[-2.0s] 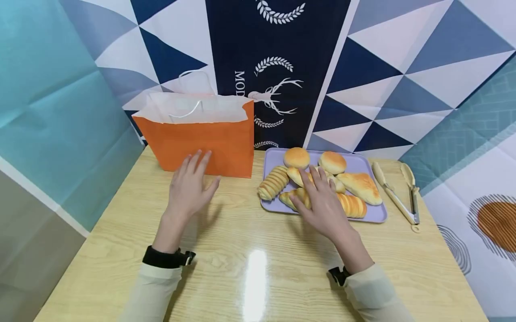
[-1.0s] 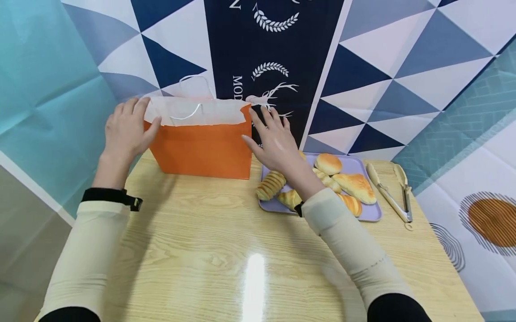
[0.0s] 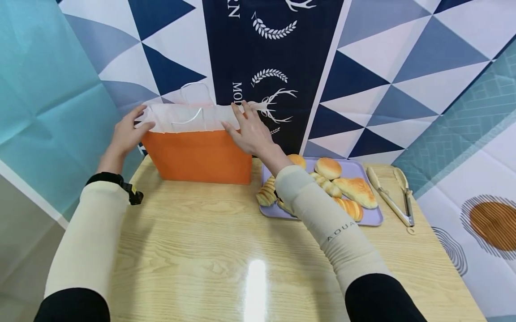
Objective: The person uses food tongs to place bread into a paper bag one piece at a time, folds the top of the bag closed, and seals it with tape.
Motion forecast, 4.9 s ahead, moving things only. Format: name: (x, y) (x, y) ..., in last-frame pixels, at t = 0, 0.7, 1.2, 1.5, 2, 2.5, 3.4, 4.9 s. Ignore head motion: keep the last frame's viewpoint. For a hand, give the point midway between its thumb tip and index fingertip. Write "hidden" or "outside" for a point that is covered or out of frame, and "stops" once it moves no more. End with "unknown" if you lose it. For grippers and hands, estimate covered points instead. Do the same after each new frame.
orange paper bag: (200, 144) (198, 144) (199, 145) (197, 147) (194, 160) (193, 176) (194, 189) (197, 190)
left hand: (157, 111) (157, 115) (158, 118) (153, 121) (148, 136) (143, 155) (133, 169) (142, 167)
right hand: (235, 112) (248, 109) (250, 114) (248, 119) (249, 131) (249, 148) (256, 161) (353, 147)

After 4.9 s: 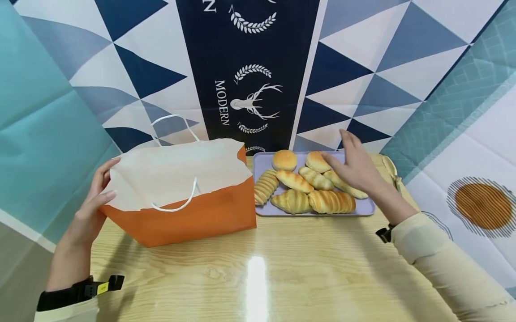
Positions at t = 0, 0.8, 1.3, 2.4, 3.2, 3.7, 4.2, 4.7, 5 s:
cream-tipped food tongs: (391, 176) (391, 176) (386, 182) (399, 175) (371, 184) (365, 205) (366, 212) stops
right hand: (340, 140) (399, 166) (397, 182) (403, 178) (380, 189) (374, 208) stops

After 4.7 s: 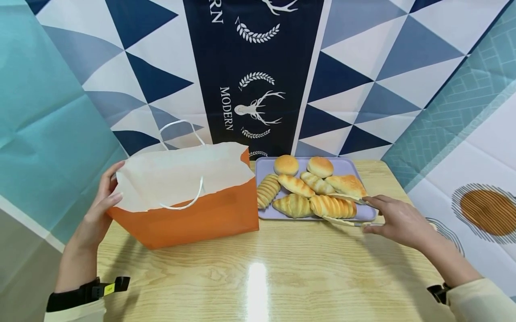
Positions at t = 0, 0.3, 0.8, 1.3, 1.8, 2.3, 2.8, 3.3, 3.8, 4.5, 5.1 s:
cream-tipped food tongs: (363, 212) (362, 212) (358, 205) (342, 182) (324, 155) (294, 144) (260, 146) (239, 151) (237, 158) (251, 153) (296, 149)
large orange-striped bread loaf: (333, 207) (333, 207) (326, 198) (309, 175) (287, 150) (255, 142) (220, 149) (201, 156) (202, 164) (207, 183) (207, 183)
right hand: (372, 216) (373, 216) (368, 209) (353, 186) (336, 159) (306, 148) (269, 149) (250, 154) (246, 160) (264, 156) (310, 150)

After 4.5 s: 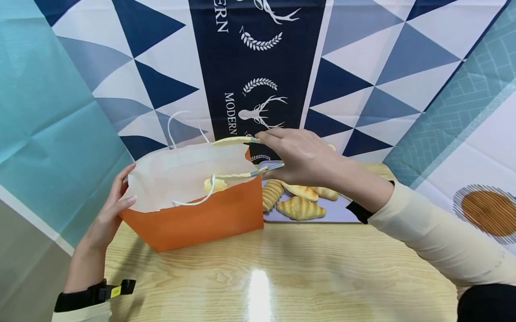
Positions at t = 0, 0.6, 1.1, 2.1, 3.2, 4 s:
cream-tipped food tongs: (256, 157) (299, 152) (320, 162) (323, 190) (322, 190) (318, 172)
small oblong golden bread roll: (301, 191) (301, 191) (301, 191) (301, 191) (296, 186) (292, 170)
right hand: (268, 159) (312, 153) (331, 167) (331, 189) (330, 194) (329, 179)

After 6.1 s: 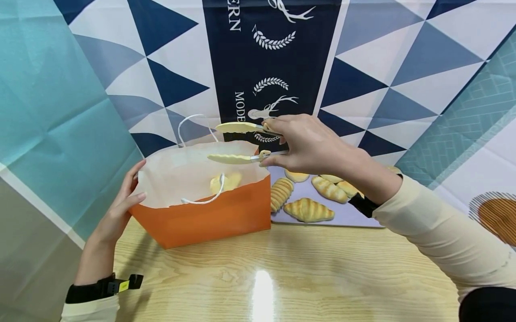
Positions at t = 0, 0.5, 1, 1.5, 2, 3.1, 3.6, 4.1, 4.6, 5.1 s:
cream-tipped food tongs: (260, 144) (272, 141) (301, 144) (325, 155) (329, 178) (331, 209) (332, 212) (332, 211) (333, 206) (332, 181)
striped croissant: (309, 210) (309, 210) (309, 210) (309, 210) (309, 210) (309, 210) (309, 210) (308, 209) (307, 202) (305, 177)
right hand: (271, 145) (284, 146) (313, 150) (336, 162) (339, 186) (338, 212) (340, 215) (339, 217) (342, 213) (342, 188)

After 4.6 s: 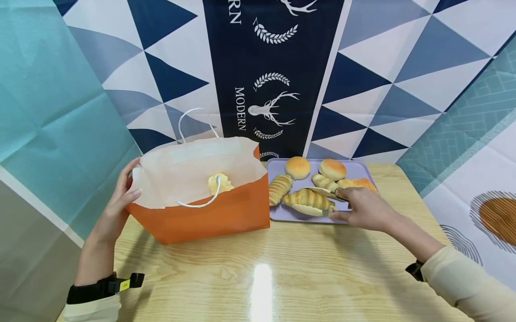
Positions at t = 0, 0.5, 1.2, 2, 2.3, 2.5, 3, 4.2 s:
cream-tipped food tongs: (334, 205) (333, 179) (312, 137) (258, 143) (243, 148) (236, 150) (229, 151) (275, 150)
striped croissant: (308, 201) (306, 175) (280, 131) (226, 142) (214, 148) (207, 153) (206, 189) (206, 189)
right hand: (343, 212) (343, 186) (326, 147) (266, 145) (257, 157) (250, 159) (241, 159) (285, 153)

